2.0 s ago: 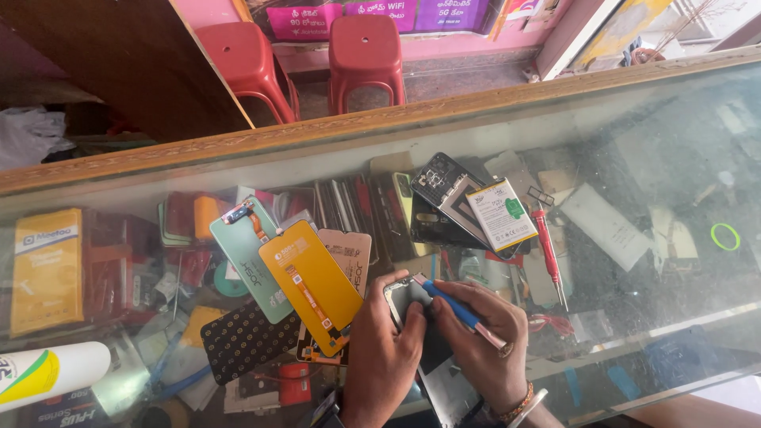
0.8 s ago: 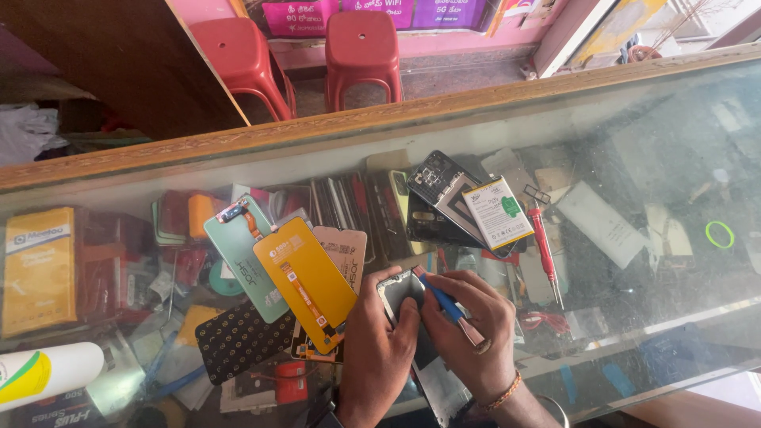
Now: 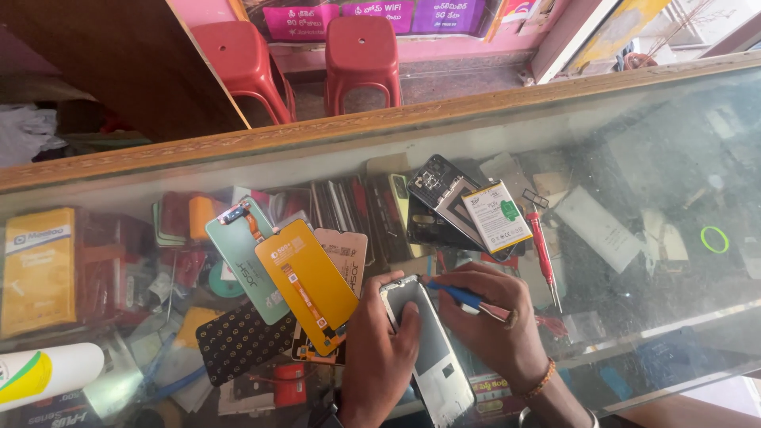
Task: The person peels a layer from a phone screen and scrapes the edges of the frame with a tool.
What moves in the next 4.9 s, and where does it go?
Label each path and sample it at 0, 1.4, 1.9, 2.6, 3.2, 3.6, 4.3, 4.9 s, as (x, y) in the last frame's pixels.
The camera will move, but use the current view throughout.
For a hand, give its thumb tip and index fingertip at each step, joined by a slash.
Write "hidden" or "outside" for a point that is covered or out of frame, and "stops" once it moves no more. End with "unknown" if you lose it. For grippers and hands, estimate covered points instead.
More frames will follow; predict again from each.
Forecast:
silver and black phone frame: (427, 350) (432, 333) (425, 324) (421, 317) (411, 319) (413, 317) (413, 316) (412, 327)
blue-handled scraper tool: (467, 298) (557, 341) (526, 282) (441, 346) (468, 311) (465, 307) (497, 288) (605, 293)
left hand: (413, 298)/(400, 275) (406, 303)/(386, 270) (430, 365)/(390, 276) (439, 363)/(388, 302) (437, 351)/(381, 312) (439, 353)/(383, 310) (440, 344)/(382, 309) (439, 355)/(377, 306)
right hand: (442, 296)/(432, 278) (524, 332)/(520, 298) (494, 287)/(491, 253) (420, 341)/(417, 313) (449, 304)/(446, 281) (447, 309)/(441, 284) (475, 289)/(471, 268) (569, 297)/(561, 268)

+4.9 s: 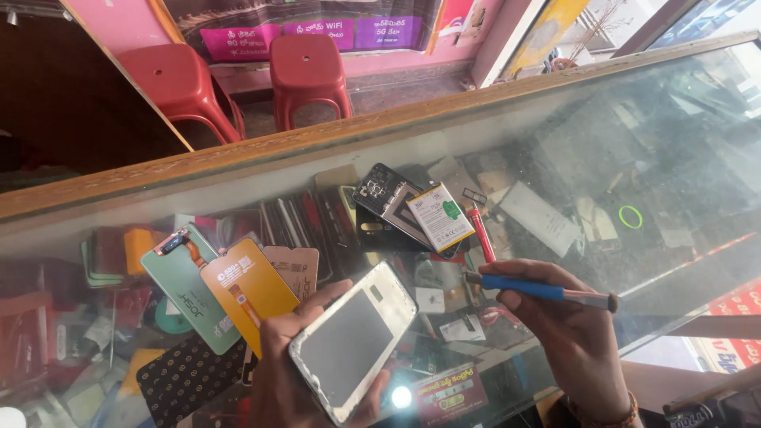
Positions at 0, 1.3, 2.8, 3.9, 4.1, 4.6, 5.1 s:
silver and black phone frame: (354, 341) (399, 331) (396, 351) stops
left hand: (383, 368)/(317, 323) (346, 333)/(327, 281) (396, 328)/(389, 268) (394, 334)/(394, 269) (393, 334)/(393, 269) (392, 330)/(399, 274) (394, 325)/(393, 266)
right hand: (507, 297)/(499, 269) (467, 281)/(450, 260) (453, 303)/(437, 294) (397, 287)/(398, 276) (397, 287)/(397, 276) (387, 278)/(388, 272) (383, 290)/(387, 285)

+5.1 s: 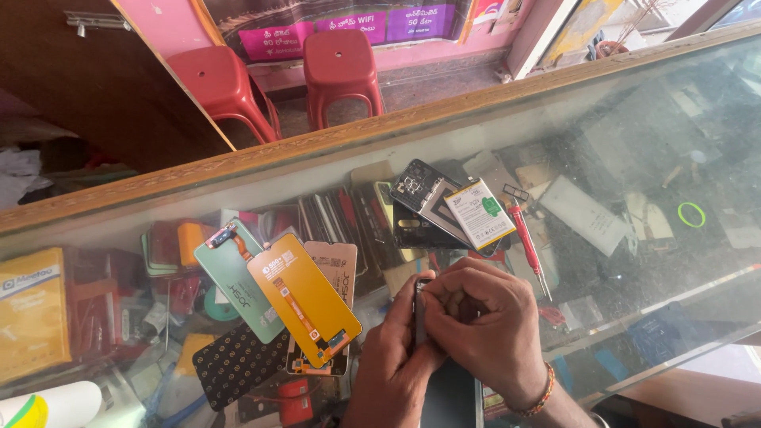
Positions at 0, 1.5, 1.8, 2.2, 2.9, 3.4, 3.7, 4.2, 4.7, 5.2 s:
silver and black phone frame: (446, 363) (433, 364) (440, 359) (439, 349) (441, 350) (443, 349) (444, 349) (448, 348) (441, 355) (444, 347)
left hand: (442, 336)/(437, 275) (443, 333)/(402, 280) (442, 330)/(412, 273) (436, 322)/(404, 273) (441, 325)/(410, 272) (446, 327)/(412, 270) (437, 323)/(409, 270) (434, 327)/(411, 277) (429, 323)/(404, 273) (432, 324)/(406, 266)
right hand: (429, 301)/(432, 296) (408, 315)/(408, 303) (418, 291)/(423, 286) (420, 298)/(424, 291) (416, 297)/(420, 289) (416, 296)/(424, 292) (425, 288)/(432, 285) (433, 275)/(436, 277) (424, 282)/(429, 279) (418, 288)/(423, 285)

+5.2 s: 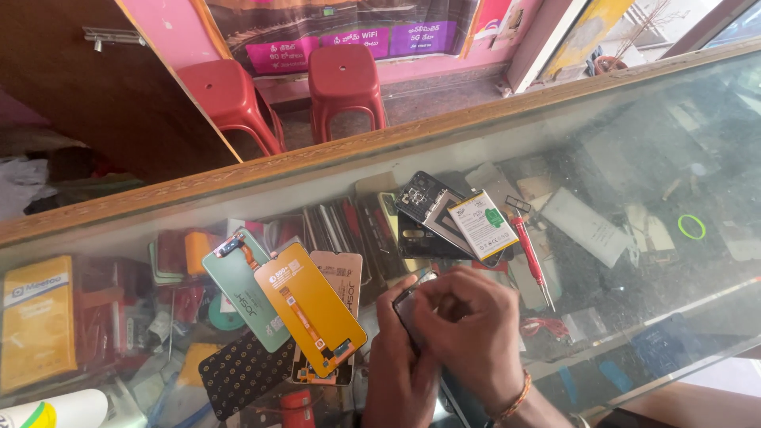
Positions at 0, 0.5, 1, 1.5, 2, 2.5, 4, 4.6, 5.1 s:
silver and black phone frame: (448, 355) (446, 355) (442, 331) (469, 338) (439, 316) (433, 317) (437, 319) (447, 312) (446, 314)
left hand: (436, 333)/(410, 277) (431, 332)/(408, 284) (427, 327)/(376, 275) (440, 367)/(422, 276) (447, 355)/(413, 283) (448, 352)/(414, 283) (450, 352)/(412, 285) (444, 355)/(410, 293) (447, 354)/(406, 294)
right hand: (422, 298)/(427, 295) (432, 286)/(436, 285) (469, 318)/(465, 309) (483, 314)/(481, 303) (403, 300)/(399, 285) (398, 301)/(398, 286) (401, 294)/(406, 296) (472, 271)/(474, 271) (491, 272)/(491, 266)

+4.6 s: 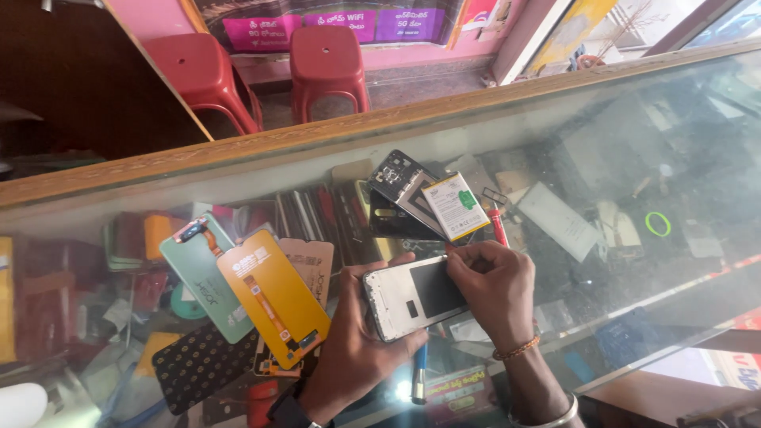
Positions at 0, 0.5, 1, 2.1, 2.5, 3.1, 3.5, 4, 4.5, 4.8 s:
silver and black phone frame: (426, 294) (424, 295) (420, 302) (419, 300) (424, 303) (424, 300) (446, 321) (411, 323) stops
left hand: (421, 336)/(390, 274) (423, 335)/(386, 275) (433, 346)/(392, 275) (434, 336)/(389, 278) (427, 344)/(386, 286) (430, 348)/(383, 287) (409, 310)/(393, 256) (409, 285)/(413, 244) stops
right hand: (453, 256)/(454, 257) (471, 257)/(472, 252) (383, 297)/(382, 289) (419, 269)/(421, 268) (463, 249)/(465, 252) (485, 254)/(486, 247) (496, 267)/(489, 265) (435, 255)/(436, 244) (412, 258)/(414, 250) (412, 256)/(413, 246)

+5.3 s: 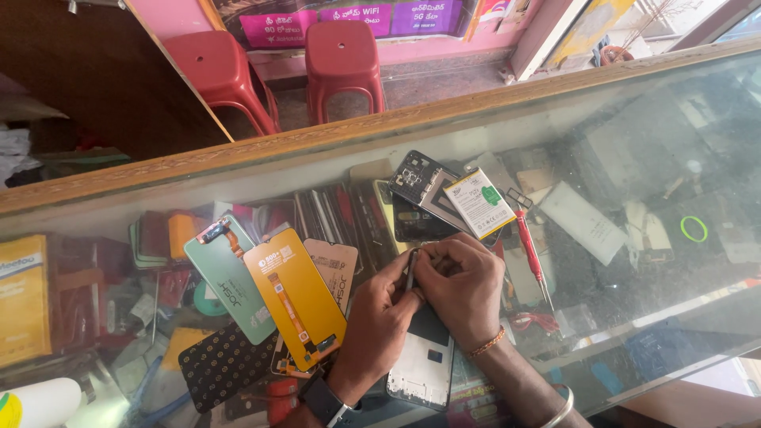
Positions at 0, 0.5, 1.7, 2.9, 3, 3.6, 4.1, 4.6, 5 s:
silver and black phone frame: (423, 327) (420, 327) (422, 321) (420, 322) (416, 322) (366, 312) (408, 341) (428, 333) (430, 337)
blue-handled scraper tool: hidden hidden hidden hidden hidden (435, 343) (567, 303) (539, 303) (573, 325)
left hand: (418, 291)/(425, 254) (412, 287)/(417, 245) (416, 287)/(414, 253) (411, 291)/(404, 245) (406, 290)/(395, 240) (361, 301)/(346, 248) (388, 331)/(403, 293) (455, 376)/(419, 278) (449, 378)/(433, 299)
right hand: (421, 256)/(425, 252) (415, 260)/(419, 258) (414, 251)/(418, 253) (426, 250)/(427, 253) (456, 252)/(458, 248) (422, 358)/(455, 363) (535, 295)/(521, 274) (504, 293)/(500, 270) (541, 316)/(534, 297)

